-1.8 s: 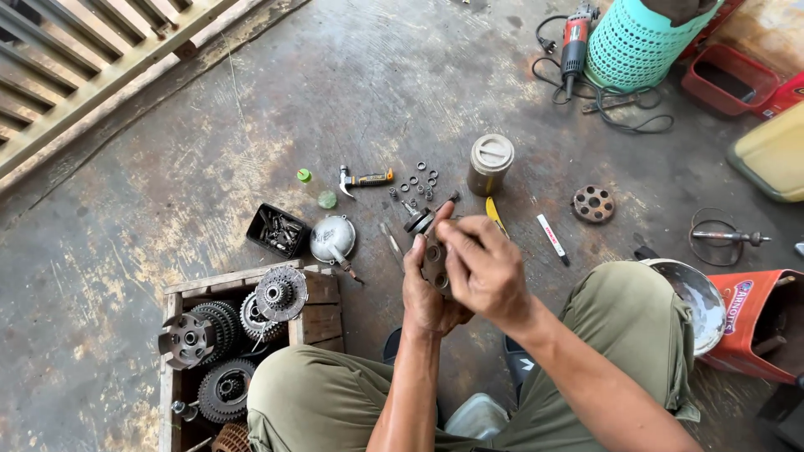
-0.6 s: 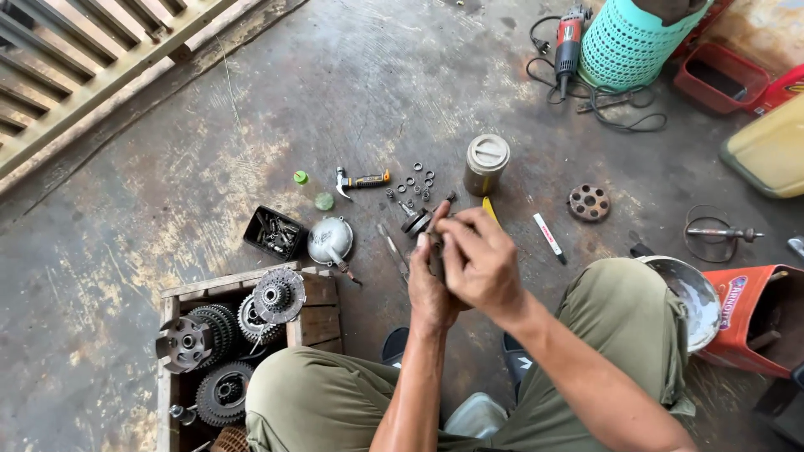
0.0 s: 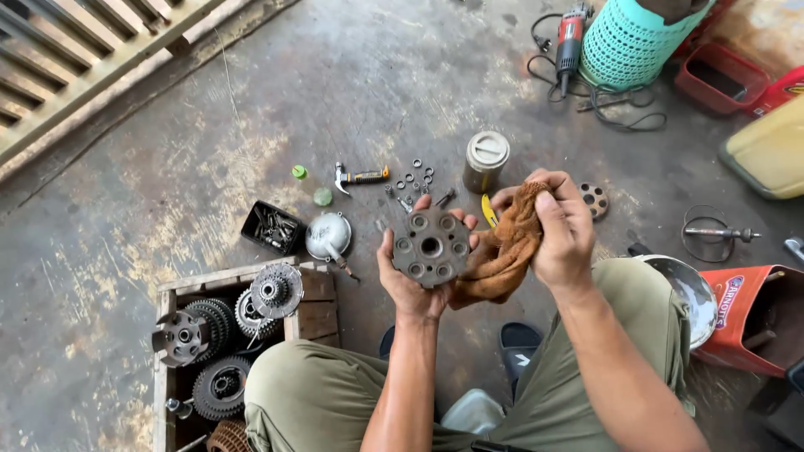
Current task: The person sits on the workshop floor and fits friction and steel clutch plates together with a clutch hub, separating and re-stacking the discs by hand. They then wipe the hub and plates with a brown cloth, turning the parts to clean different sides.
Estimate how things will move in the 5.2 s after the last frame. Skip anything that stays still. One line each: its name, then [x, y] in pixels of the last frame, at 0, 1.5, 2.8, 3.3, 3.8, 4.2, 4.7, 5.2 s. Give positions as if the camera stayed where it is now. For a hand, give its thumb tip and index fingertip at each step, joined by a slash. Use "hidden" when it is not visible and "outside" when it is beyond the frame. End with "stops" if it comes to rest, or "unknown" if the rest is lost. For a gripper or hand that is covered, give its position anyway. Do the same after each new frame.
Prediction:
round metal clutch hub with gear: [431, 246] [406, 244] [426, 240] [420, 249] [427, 250] [429, 247] [433, 248] [428, 243]
brown cloth: [507, 245] [439, 285] [450, 301] [487, 275] [475, 252] [475, 255] [477, 247] hidden
left hand: [383, 230]/[423, 195] [366, 237]/[396, 196] [412, 231]/[433, 199] [375, 241]/[411, 200] [387, 235]/[423, 202] [389, 231]/[427, 200] [384, 229]/[426, 198] [400, 239]/[427, 202]
right hand: [543, 193]/[530, 194] [441, 254]/[427, 235] [435, 259]/[425, 246] [515, 215]/[504, 200] [482, 247]/[469, 226] [474, 248]/[465, 225] [480, 235]/[464, 220] [446, 244]/[434, 226]

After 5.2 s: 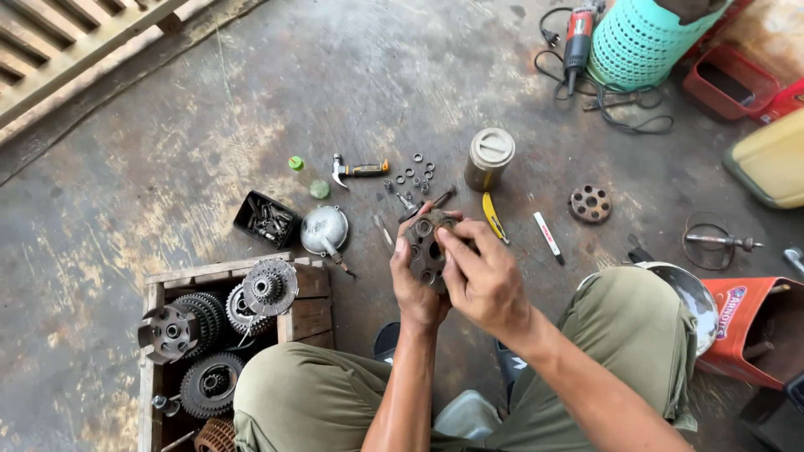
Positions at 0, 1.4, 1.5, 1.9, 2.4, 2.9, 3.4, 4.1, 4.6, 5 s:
round metal clutch hub with gear: [430, 249] [425, 252] [427, 252] [430, 232] [425, 248] [429, 250] [427, 247] [423, 249] [437, 249] [434, 250]
brown cloth: hidden [491, 269] [489, 273] [418, 254] [494, 284] [474, 286] [468, 312] [493, 282] [487, 279] [473, 287]
left hand: [400, 244]/[429, 205] [370, 239]/[422, 200] [369, 239]/[422, 201] [401, 233]/[430, 199] [376, 231]/[409, 200] [380, 232]/[414, 200] [374, 234]/[409, 201] [371, 239]/[405, 201] [419, 252]/[420, 202] [401, 250]/[423, 202]
right hand: [449, 251]/[437, 232] [485, 257]/[473, 246] [485, 258]/[477, 244] [422, 266]/[415, 258] [511, 235]/[500, 234] [486, 258]/[472, 248] [457, 280]/[444, 274] [519, 232]/[508, 224] [490, 247]/[481, 238] [485, 246]/[470, 232]

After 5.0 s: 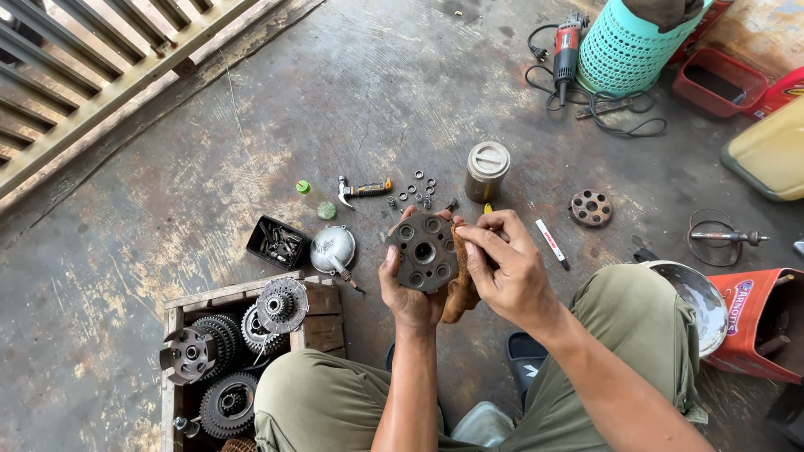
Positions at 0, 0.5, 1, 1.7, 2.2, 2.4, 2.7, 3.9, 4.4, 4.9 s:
round metal clutch hub with gear: [423, 251] [426, 255] [433, 258] [432, 264] [427, 252] [426, 254] [426, 252] [464, 247] [464, 245] [471, 239]
brown cloth: [460, 282] [473, 264] [461, 298] [487, 289] [492, 273] [487, 277] [479, 278] [484, 290] stops
left hand: [393, 253]/[411, 207] [384, 256]/[414, 209] [423, 270]/[427, 216] [408, 269]/[424, 216] [363, 258]/[406, 219] [360, 252]/[407, 221] [380, 257]/[406, 239] [469, 264]/[450, 223] [467, 258]/[450, 222] [471, 253]/[459, 210]
right hand: [469, 243]/[454, 231] [463, 255]/[461, 238] [459, 240]/[449, 235] [503, 228]/[486, 223] [453, 287]/[453, 219] [452, 289]/[452, 226] [453, 286]/[452, 224] [458, 294]/[484, 192] [454, 294]/[480, 191] [451, 289]/[477, 199]

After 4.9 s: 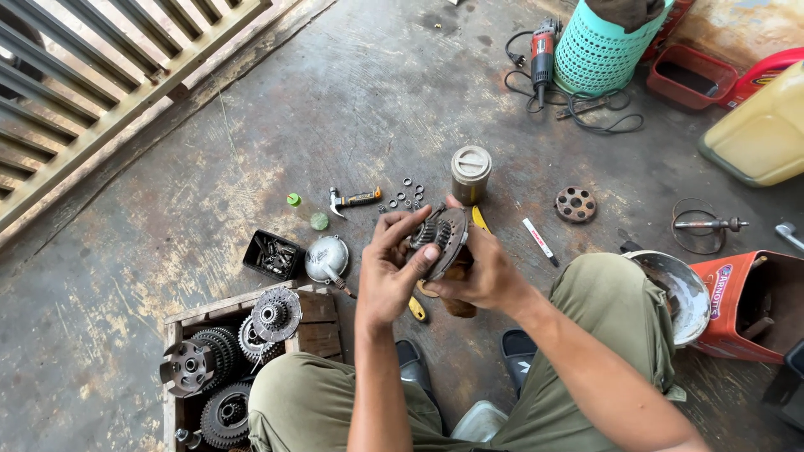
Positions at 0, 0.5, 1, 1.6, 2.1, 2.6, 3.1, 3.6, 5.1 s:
round metal clutch hub with gear: [442, 239] [450, 211] [451, 200] [450, 203] [449, 195] [449, 201] [446, 196] [452, 199] [456, 205]
brown cloth: [457, 289] [432, 281] [463, 284] [447, 282] [446, 280] [450, 281] [443, 278] [450, 278] [448, 284]
left hand: [442, 251]/[429, 212] [454, 195]/[449, 166] [447, 177]/[458, 146] [451, 193]/[457, 169] [452, 166]/[442, 159] [454, 187]/[454, 170] [441, 187]/[473, 149] [462, 179]/[453, 171] [464, 188]/[452, 175]
right hand: [427, 288]/[446, 200] [423, 236]/[446, 197] [435, 228]/[445, 200] [429, 227]/[440, 198] [432, 225]/[439, 199] [432, 227]/[441, 202] [432, 228]/[440, 201] [432, 229]/[442, 196] [431, 236]/[442, 200]

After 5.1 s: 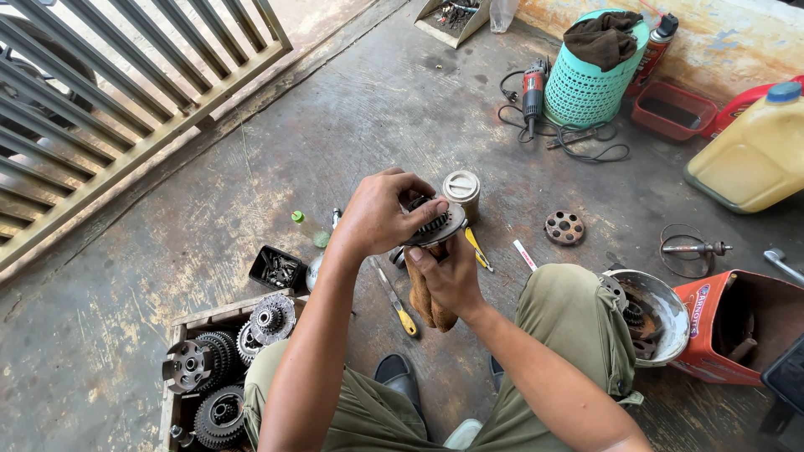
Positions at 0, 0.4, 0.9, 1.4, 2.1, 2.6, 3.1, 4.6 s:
round metal clutch hub with gear: [435, 223] [427, 225] [426, 226] [426, 235] [428, 249] [392, 271] [380, 282] [382, 287]
brown cloth: [427, 298] [433, 302] [429, 296] [430, 303] [457, 310] [446, 328] [398, 279] [406, 295]
left hand: [439, 208]/[430, 196] [421, 222]/[434, 187] [407, 189]/[427, 183] [428, 204]/[428, 217] [458, 282]/[421, 200] [375, 258]/[401, 237] [365, 271]/[370, 245] [381, 276]/[373, 248]
right hand: [412, 252]/[423, 220] [412, 258]/[421, 222] [436, 248]/[412, 220] [458, 228]/[413, 220] [463, 242]/[418, 241] [396, 294]/[412, 289] [395, 281]/[392, 244] [399, 285]/[415, 290]

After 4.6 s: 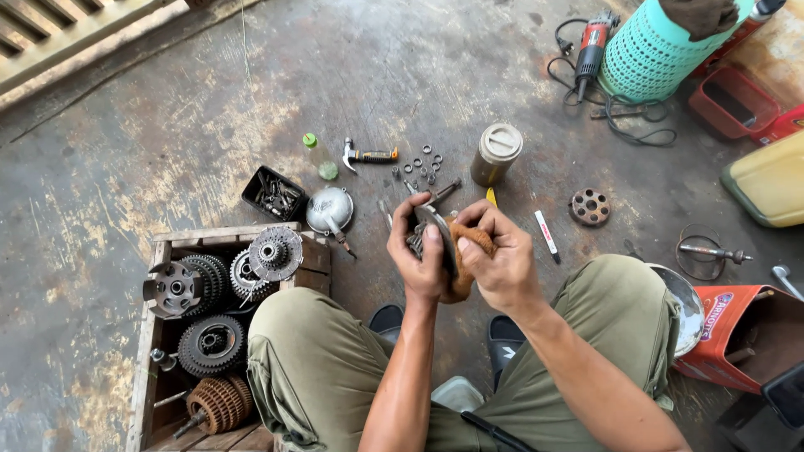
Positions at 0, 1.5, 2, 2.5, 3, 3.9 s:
round metal clutch hub with gear: [433, 242] [432, 237] [429, 230] [433, 244] [383, 232] [399, 226]
brown cloth: [465, 257] [463, 254] [456, 250] [512, 245] [515, 220] [433, 185]
left hand: [437, 231]/[428, 196] [420, 214]/[431, 203] [419, 213]/[421, 206] [406, 221]/[460, 195] [359, 224]/[380, 199] [378, 203]/[394, 193]
right hand: [458, 245]/[476, 253] [476, 233]/[463, 240] [448, 245]/[461, 261] [556, 209]/[546, 212] [576, 175]/[576, 160] [459, 188]/[450, 157]

